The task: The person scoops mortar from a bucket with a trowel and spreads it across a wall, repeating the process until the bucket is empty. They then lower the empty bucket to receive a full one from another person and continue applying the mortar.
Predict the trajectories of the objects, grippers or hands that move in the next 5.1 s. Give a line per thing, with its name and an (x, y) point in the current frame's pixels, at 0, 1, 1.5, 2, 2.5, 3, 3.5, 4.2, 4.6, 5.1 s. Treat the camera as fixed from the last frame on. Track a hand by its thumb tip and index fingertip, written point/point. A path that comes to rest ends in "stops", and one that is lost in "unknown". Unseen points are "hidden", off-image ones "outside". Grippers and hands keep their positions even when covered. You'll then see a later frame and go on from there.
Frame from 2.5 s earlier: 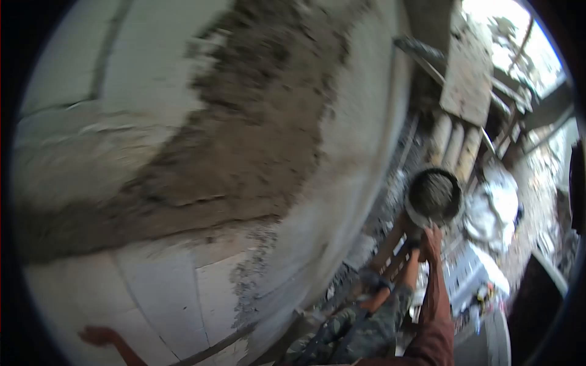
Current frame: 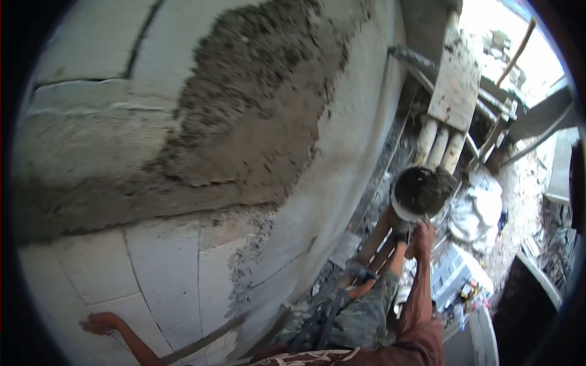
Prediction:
steel trowel with wooden handle: (428, 201) (317, 187) (251, 129) (304, 97) (248, 184) (311, 203) (449, 196) (432, 192) (435, 194) (372, 243)
dark plastic mortar bucket: (421, 194) (421, 194) (421, 194) (421, 194) (421, 194) (421, 194) (421, 194) (421, 196) (412, 207) (361, 222)
left hand: (88, 313)/(80, 318) (87, 310)/(82, 319) (93, 312)/(86, 319) (96, 314)/(89, 321) (92, 314)/(85, 322) (91, 313)/(86, 321) (309, 287)/(305, 279) (405, 182)/(403, 169) (399, 208)/(394, 188) (332, 245)/(325, 215)
right hand: (421, 222)/(419, 223) (312, 195)/(307, 204) (268, 137)/(275, 141) (305, 110)/(304, 126) (260, 199)/(266, 201) (314, 209)/(314, 220) (425, 210)/(430, 209) (430, 200)/(434, 204) (439, 208)/(442, 208) (366, 263)/(373, 256)

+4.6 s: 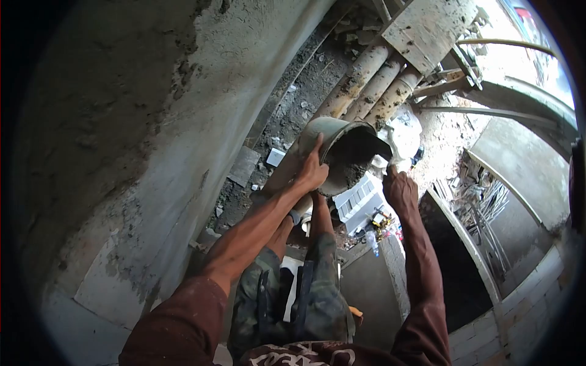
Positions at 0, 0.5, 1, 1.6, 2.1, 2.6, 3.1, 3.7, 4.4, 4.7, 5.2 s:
steel trowel with wooden handle: (381, 152) (290, 244) outside hidden hidden (271, 310) hidden hidden hidden hidden hidden
dark plastic mortar bucket: (339, 156) (259, 239) outside (167, 347) (194, 299) outside hidden (169, 290) (214, 249) (218, 244) (223, 229)
left hand: (324, 162)/(319, 130) (226, 265)/(202, 221) outside/(167, 341) (169, 360)/(156, 336) (197, 330)/(199, 318) outside outside (180, 324)/(171, 307) (217, 311)/(222, 294) (213, 308)/(214, 292) (213, 276)/(213, 268)
right hand: (385, 174)/(387, 172) (283, 275)/(292, 259) outside unknown

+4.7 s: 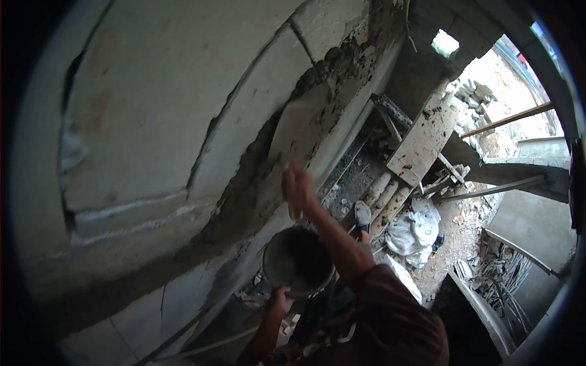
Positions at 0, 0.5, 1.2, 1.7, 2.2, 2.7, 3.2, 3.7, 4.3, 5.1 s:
steel trowel with wooden handle: (289, 142) (346, 93) (319, 225) (333, 237) (337, 267) (379, 229) (472, 192) (457, 111) (351, 233) (458, 193)
dark plastic mortar bucket: (299, 262) (297, 260) (300, 241) (314, 252) (342, 266) (380, 225) (388, 181) (308, 242) (334, 234) (313, 231)
left hand: (288, 287)/(289, 283) (289, 277)/(290, 275) (294, 265)/(296, 260) (298, 270)/(285, 246) (308, 286)/(298, 252) (345, 253)/(341, 222) (358, 212)/(351, 187) (297, 267)/(291, 261) (320, 262)/(310, 246) (294, 256)/(289, 239)
right hand: (290, 162)/(289, 170) (349, 105)/(346, 115) (329, 245)/(331, 243) (350, 248)/(354, 243) (343, 292)/(351, 286) (387, 266)/(393, 267) (463, 224)/(454, 226) (426, 113)/(430, 114) (365, 239)/(366, 237) (444, 230)/(437, 228)

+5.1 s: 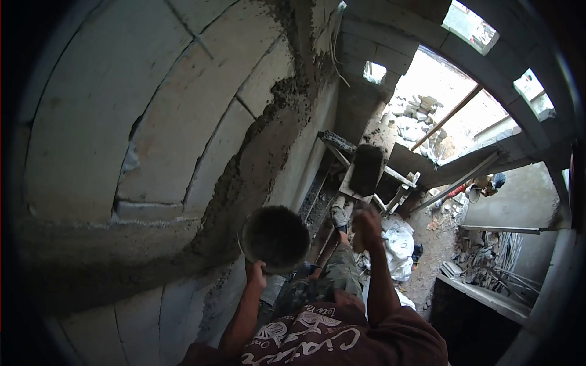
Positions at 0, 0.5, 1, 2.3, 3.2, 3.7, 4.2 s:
steel trowel with wooden handle: (365, 179) (320, 94) (337, 185) (324, 106) (393, 126) (303, 114) (297, 95)
dark plastic mortar bucket: (275, 240) (276, 261) (321, 179) (286, 264) (291, 231) (287, 270) (311, 227)
left hand: (263, 260)/(257, 250) (275, 282)/(269, 279) (313, 194)/(299, 184) (288, 282)/(280, 277) (284, 247)/(284, 246) (286, 285)/(281, 284) (303, 245)/(302, 243)
right hand: (363, 207)/(359, 209) (315, 102)/(319, 101) (349, 184)/(351, 184) (325, 107)/(323, 109) (366, 124)/(370, 126) (309, 126)/(309, 130) (299, 102)/(295, 113)

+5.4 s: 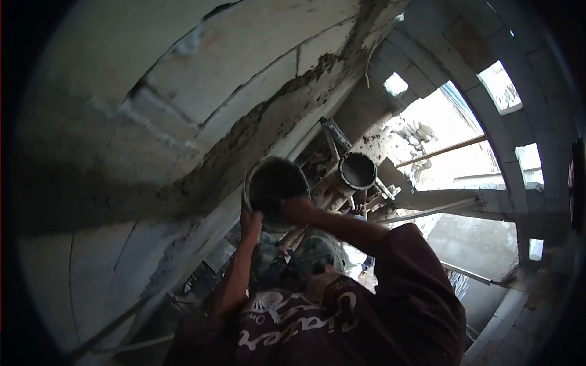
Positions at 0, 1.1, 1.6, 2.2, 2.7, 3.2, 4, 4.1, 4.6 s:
steel trowel with wooden handle: (273, 205) (296, 198) (275, 206) (378, 276) (163, 226) (237, 263) (194, 227) (177, 213) (259, 262)
dark plastic mortar bucket: (276, 192) (268, 202) (283, 190) (218, 265) (198, 285) (213, 270) (211, 278) (210, 276) (236, 248)
left hand: (259, 213)/(251, 200) (248, 225)/(230, 200) (261, 227)/(253, 213) (205, 284)/(202, 271) (190, 302)/(190, 295) (198, 278)/(192, 262) (203, 292)/(199, 286) (202, 292)/(198, 285) (220, 268)/(216, 252)
right hand: (289, 214)/(291, 211) (308, 207)/(307, 200) (290, 237)/(289, 237) (349, 290)/(349, 282) (152, 253)/(153, 247) (227, 264)/(231, 263) (192, 255)/(195, 263) (179, 237)/(179, 245) (270, 282)/(272, 273)

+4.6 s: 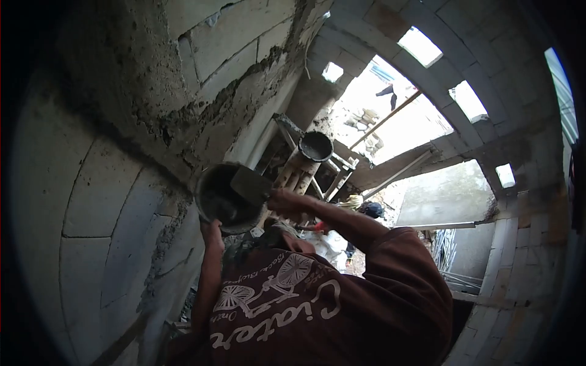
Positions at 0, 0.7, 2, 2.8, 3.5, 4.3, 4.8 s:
steel trowel with wooden handle: (255, 188) (246, 189) (247, 178) (226, 123) (180, 171) (155, 193) (320, 247)
dark plastic mortar bucket: (230, 198) (246, 175) (223, 191) (193, 293) (193, 274) (196, 271) (213, 237)
left hand: (218, 221)/(211, 209) (232, 198)/(227, 186) (210, 205)/(208, 200) (192, 309)/(186, 305) (181, 285)/(184, 285) (186, 279)/(186, 278) (200, 252)/(195, 242)
right hand: (268, 203)/(268, 201) (262, 191)/(265, 187) (264, 197)/(251, 200) (205, 160)/(204, 151) (182, 196)/(184, 200) (160, 217)/(161, 227) (312, 265)/(314, 262)

